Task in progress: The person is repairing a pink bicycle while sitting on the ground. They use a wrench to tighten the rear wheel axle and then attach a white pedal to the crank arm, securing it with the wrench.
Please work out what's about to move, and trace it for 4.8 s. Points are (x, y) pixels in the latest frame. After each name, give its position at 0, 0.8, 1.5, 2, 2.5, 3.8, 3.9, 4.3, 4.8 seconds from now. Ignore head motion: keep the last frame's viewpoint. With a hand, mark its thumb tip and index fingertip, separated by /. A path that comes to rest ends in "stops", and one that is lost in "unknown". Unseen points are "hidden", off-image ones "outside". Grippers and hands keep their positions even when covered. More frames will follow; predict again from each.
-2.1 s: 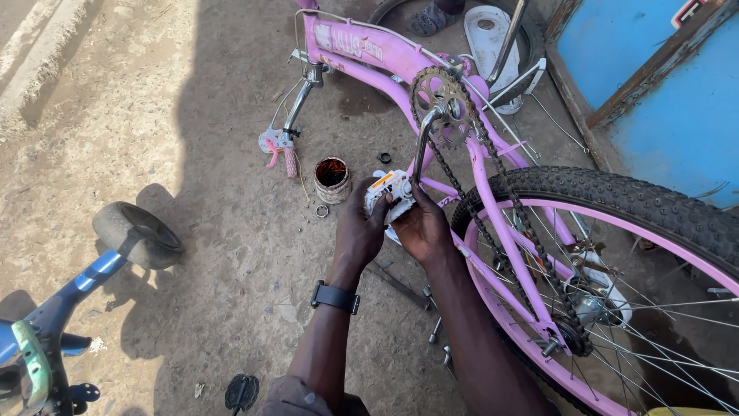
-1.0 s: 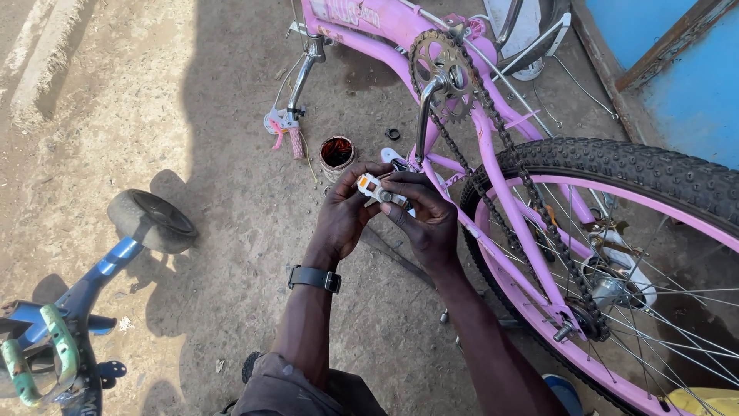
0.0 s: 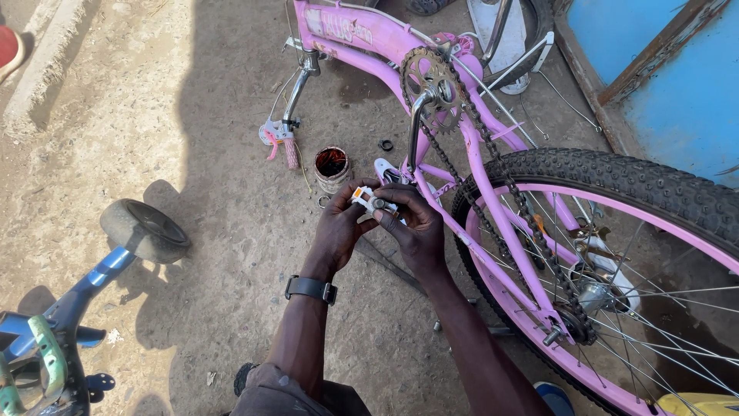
white bicycle pedal: (373, 202) (384, 207) (390, 191) (389, 186) (389, 183) (385, 184) (385, 187) (382, 187) (378, 191)
left hand: (367, 206)/(375, 183) (378, 199)/(379, 197) (394, 190)/(384, 179) (401, 191)/(387, 162) (393, 184)/(390, 162) (394, 185)/(378, 166) (392, 183)/(378, 169) (399, 187)/(378, 169) (388, 177)/(376, 180)
right hand: (376, 213)/(379, 195) (401, 190)/(403, 183) (414, 174)/(413, 179) (411, 174)/(408, 172) (411, 177)/(406, 174) (409, 180)/(408, 179) (409, 179)/(408, 178) (409, 172)/(405, 168) (403, 180)/(398, 177)

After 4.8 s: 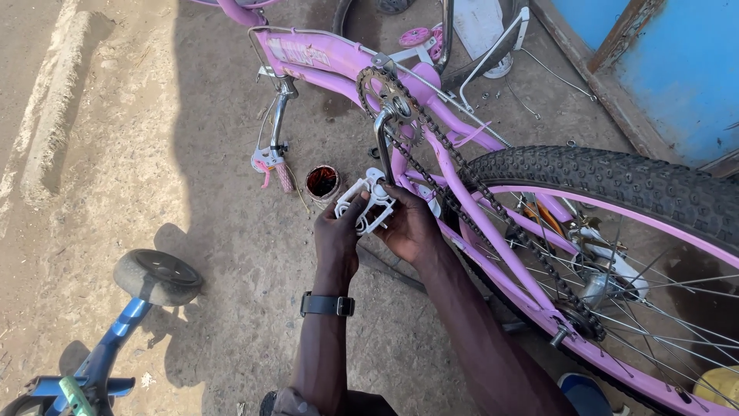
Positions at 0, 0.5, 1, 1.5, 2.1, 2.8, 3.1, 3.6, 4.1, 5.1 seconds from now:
left hand: (368, 192)/(360, 195) (369, 196)/(355, 192) (373, 197)/(356, 182) (376, 197)/(359, 182) (380, 197)/(358, 181) (385, 201)/(365, 184) (385, 204)/(364, 185) (388, 203)/(369, 185) (383, 210)/(361, 190) (373, 194)/(366, 190)
right hand: (389, 190)/(384, 187) (393, 186)/(388, 184) (393, 186)/(391, 186) (393, 188)/(392, 187) (395, 186)/(392, 186) (392, 188)/(391, 186) (393, 188)/(391, 184) (394, 187)/(393, 181) (399, 192)/(399, 188) (406, 194)/(395, 188)

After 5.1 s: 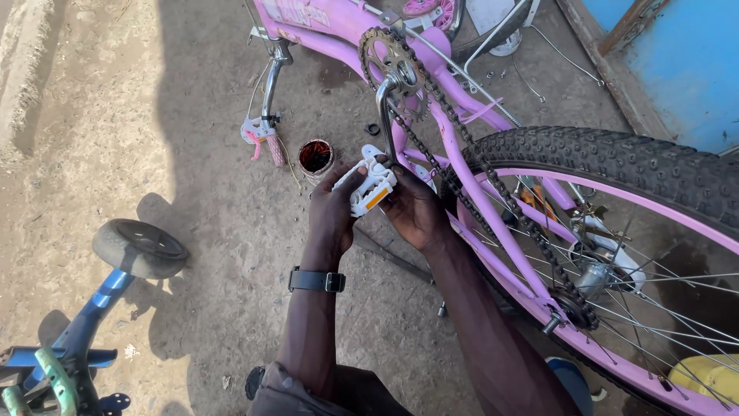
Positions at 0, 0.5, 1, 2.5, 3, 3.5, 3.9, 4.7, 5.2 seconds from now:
left hand: (363, 169)/(356, 164) (372, 170)/(358, 162) (371, 173)/(358, 164) (382, 183)/(362, 165) (384, 186)/(365, 166) (386, 190)/(371, 163) (387, 189)/(371, 164) (377, 183)/(355, 170) (385, 183)/(361, 168)

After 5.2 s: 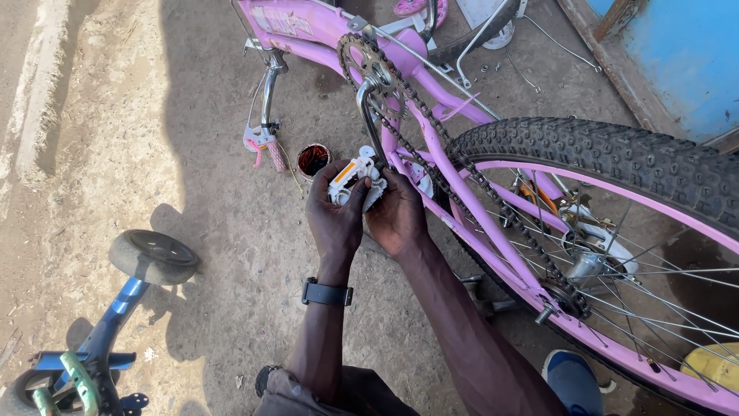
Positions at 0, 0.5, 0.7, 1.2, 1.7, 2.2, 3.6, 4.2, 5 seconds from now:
white bicycle pedal: (357, 184) (357, 181) (357, 180) (360, 187) (360, 188) (358, 185) (350, 203) stops
silver combination wrench: hidden hidden hidden hidden hidden hidden hidden (586, 140) (539, 121)
left hand: (372, 177)/(348, 164) (375, 179)/(355, 165) (375, 179)/(355, 165) (377, 183)/(359, 168) (378, 186)/(361, 170) (379, 194)/(370, 171) (569, 316)/(582, 288) (676, 173)/(650, 171) (226, 83)/(197, 62)
right hand: (384, 170)/(382, 169) (378, 173)/(381, 174) (379, 173)/(382, 177) (383, 171)/(379, 170) (383, 171)/(386, 171) (400, 203)/(388, 204) outside (605, 167)/(604, 168) unknown

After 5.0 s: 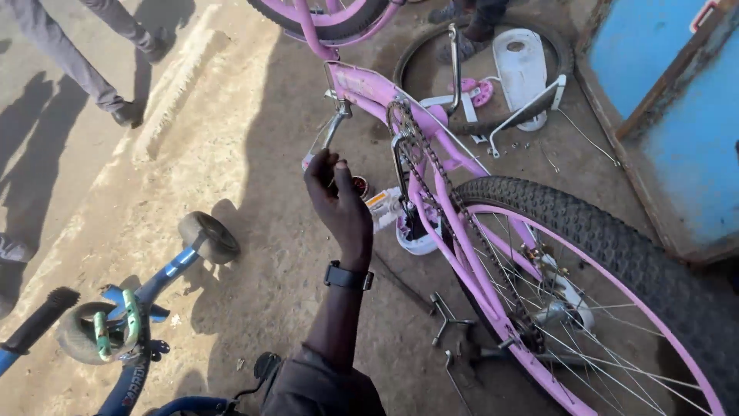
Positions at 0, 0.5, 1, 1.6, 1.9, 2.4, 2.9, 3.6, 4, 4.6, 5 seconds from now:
white bicycle pedal: (383, 208) (390, 237) (399, 233) (397, 233) (397, 233) (401, 236) stops
silver combination wrench: (542, 228) (440, 180) (416, 202) (405, 181) (403, 185) (440, 258) (436, 296) (417, 267) stops
left hand: (340, 164)/(329, 151) (401, 244)/(393, 226) (407, 243)/(400, 224) (405, 243)/(399, 222) (405, 242)/(399, 223) (409, 242)/(402, 226) stops

